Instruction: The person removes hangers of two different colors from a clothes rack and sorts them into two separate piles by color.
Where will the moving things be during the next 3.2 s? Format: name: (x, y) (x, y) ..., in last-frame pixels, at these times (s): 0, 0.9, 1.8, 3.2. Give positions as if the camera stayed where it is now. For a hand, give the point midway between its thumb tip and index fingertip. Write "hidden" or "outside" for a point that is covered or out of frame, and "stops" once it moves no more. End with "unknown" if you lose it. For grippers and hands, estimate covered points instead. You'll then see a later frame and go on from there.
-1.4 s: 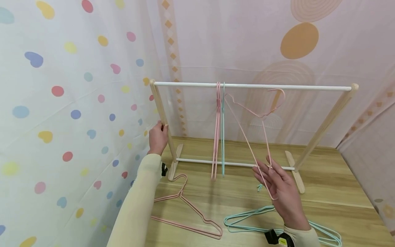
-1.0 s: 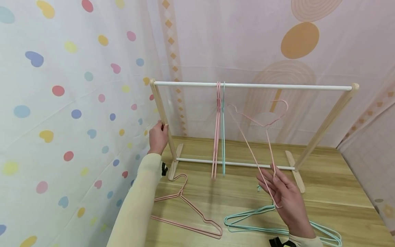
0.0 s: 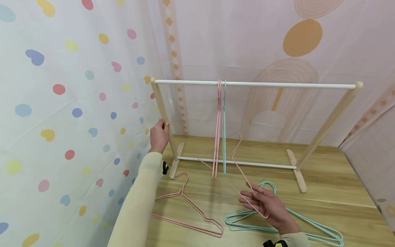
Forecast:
pink wire hanger: (231, 175) (199, 199) (181, 208) (181, 209)
right hand: (239, 186) (208, 208) (192, 211) unknown

